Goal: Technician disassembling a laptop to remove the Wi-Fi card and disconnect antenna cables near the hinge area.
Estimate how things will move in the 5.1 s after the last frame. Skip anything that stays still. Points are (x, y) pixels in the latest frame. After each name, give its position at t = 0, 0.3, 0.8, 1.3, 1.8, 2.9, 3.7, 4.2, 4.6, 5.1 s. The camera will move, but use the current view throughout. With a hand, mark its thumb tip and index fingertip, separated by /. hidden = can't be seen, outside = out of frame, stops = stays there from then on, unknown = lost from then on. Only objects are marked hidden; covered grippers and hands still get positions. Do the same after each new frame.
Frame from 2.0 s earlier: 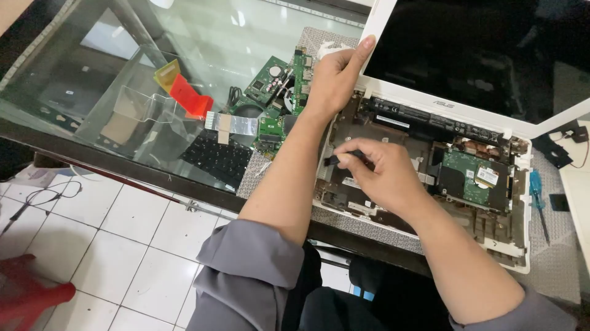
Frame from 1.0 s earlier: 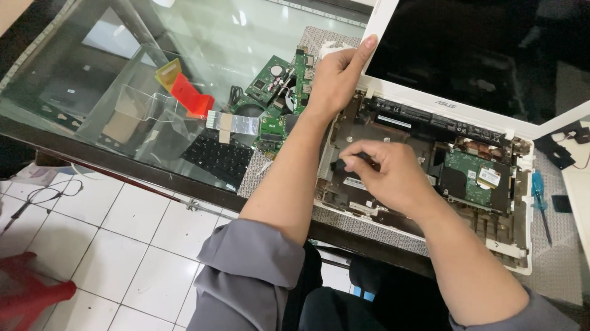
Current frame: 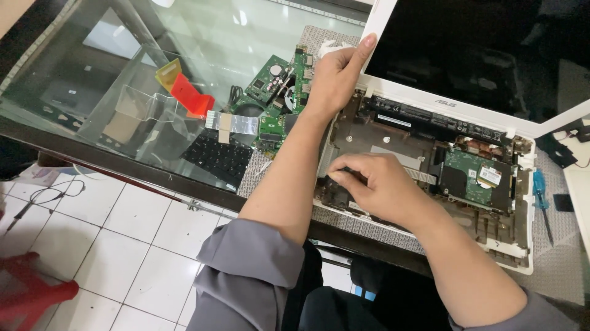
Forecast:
right hand: (333, 176)/(327, 179) (335, 177)/(330, 180) (329, 183)/(323, 185) (340, 186)/(334, 192) (330, 184)/(326, 188) (339, 173)/(333, 177) (337, 180)/(327, 184) (340, 176)/(331, 180) (333, 180)/(326, 185) (336, 185)/(331, 189)

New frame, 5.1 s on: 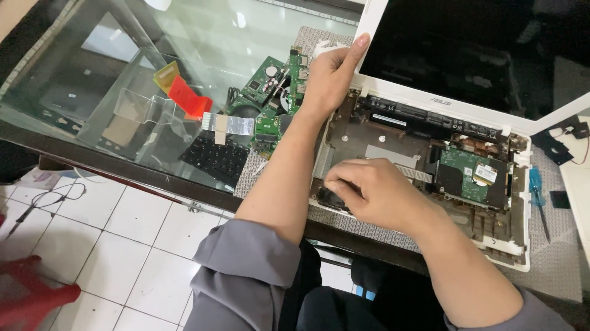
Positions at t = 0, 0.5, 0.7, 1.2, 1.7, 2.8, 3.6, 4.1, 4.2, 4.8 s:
small black cleaning brush: (343, 184) (343, 181) (345, 185) (351, 180) (357, 185) (356, 183) (349, 189) (358, 190) (357, 184) (352, 185)
right hand: (333, 185)/(327, 189) (330, 183)/(324, 188) (331, 191)/(331, 197) (336, 186)/(332, 190) (344, 192)/(346, 198) (341, 190)/(338, 193) (334, 196)/(331, 201) (346, 198)/(346, 208) (342, 192)/(339, 198) (338, 191)/(338, 197)

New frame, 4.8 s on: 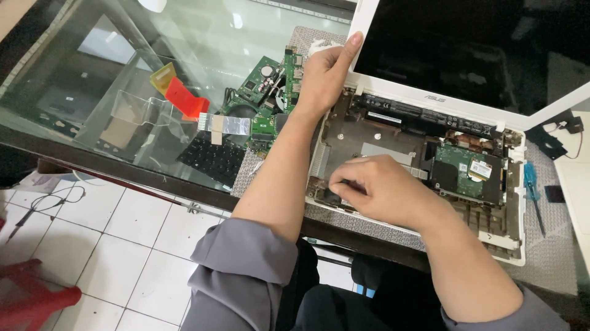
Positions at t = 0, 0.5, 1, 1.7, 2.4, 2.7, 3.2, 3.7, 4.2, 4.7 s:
right hand: (334, 189)/(334, 195) (342, 184)/(340, 190) (332, 183)/(325, 181) (337, 179)/(328, 178) (331, 191)/(326, 193) (332, 189)/(327, 190) (335, 196)/(332, 201) (341, 190)/(337, 196) (328, 193)/(320, 192) (332, 196)/(329, 201)

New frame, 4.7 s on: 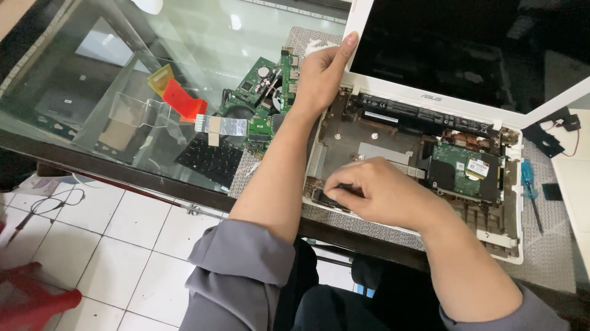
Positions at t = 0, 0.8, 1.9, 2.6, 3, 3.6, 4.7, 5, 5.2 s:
small black cleaning brush: (342, 188) (348, 183) (347, 185) (342, 182) (343, 182) (353, 181) (350, 184) stops
right hand: (329, 195)/(326, 200) (335, 190)/(333, 198) (336, 191)/(334, 201) (330, 188)/(324, 193) (330, 187)/(327, 192) (339, 188)/(339, 196) (340, 190)/(339, 200) (332, 196)/(326, 201) (331, 191)/(328, 198)

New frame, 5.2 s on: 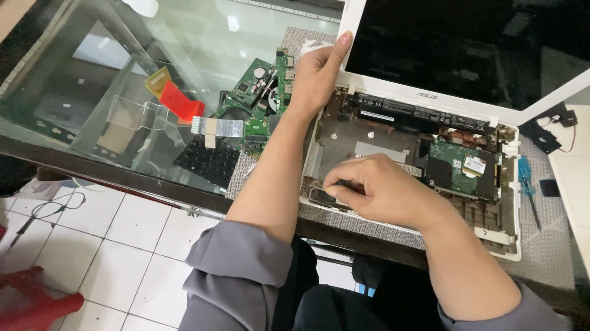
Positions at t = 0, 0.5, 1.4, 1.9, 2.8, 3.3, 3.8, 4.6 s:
small black cleaning brush: (343, 183) (340, 187) (350, 186) (354, 167) (365, 184) (365, 179) (370, 177) (386, 182)
right hand: (328, 191)/(325, 197) (327, 196)/(323, 199) (340, 195)/(336, 203) (340, 171)/(333, 176) (352, 194)/(354, 206) (350, 189)/(351, 198) (359, 186)/(366, 200) (381, 190)/(380, 204)

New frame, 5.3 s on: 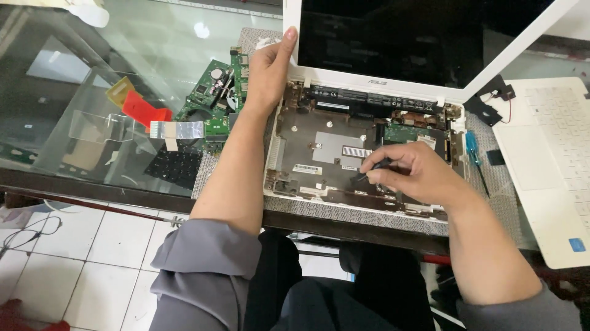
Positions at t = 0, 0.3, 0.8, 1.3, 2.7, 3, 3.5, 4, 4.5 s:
small black cleaning brush: (372, 170) (372, 174) (383, 175) (398, 176) (371, 178) (359, 180) (354, 179) (376, 178) (398, 162)
right hand: (369, 178)/(361, 176) (363, 184)/(353, 182) (374, 187)/(366, 186) (386, 189)/(381, 189) (369, 187)/(355, 180) (359, 188)/(344, 185) (358, 185)/(343, 178) (373, 185)/(360, 185) (390, 169)/(381, 170)

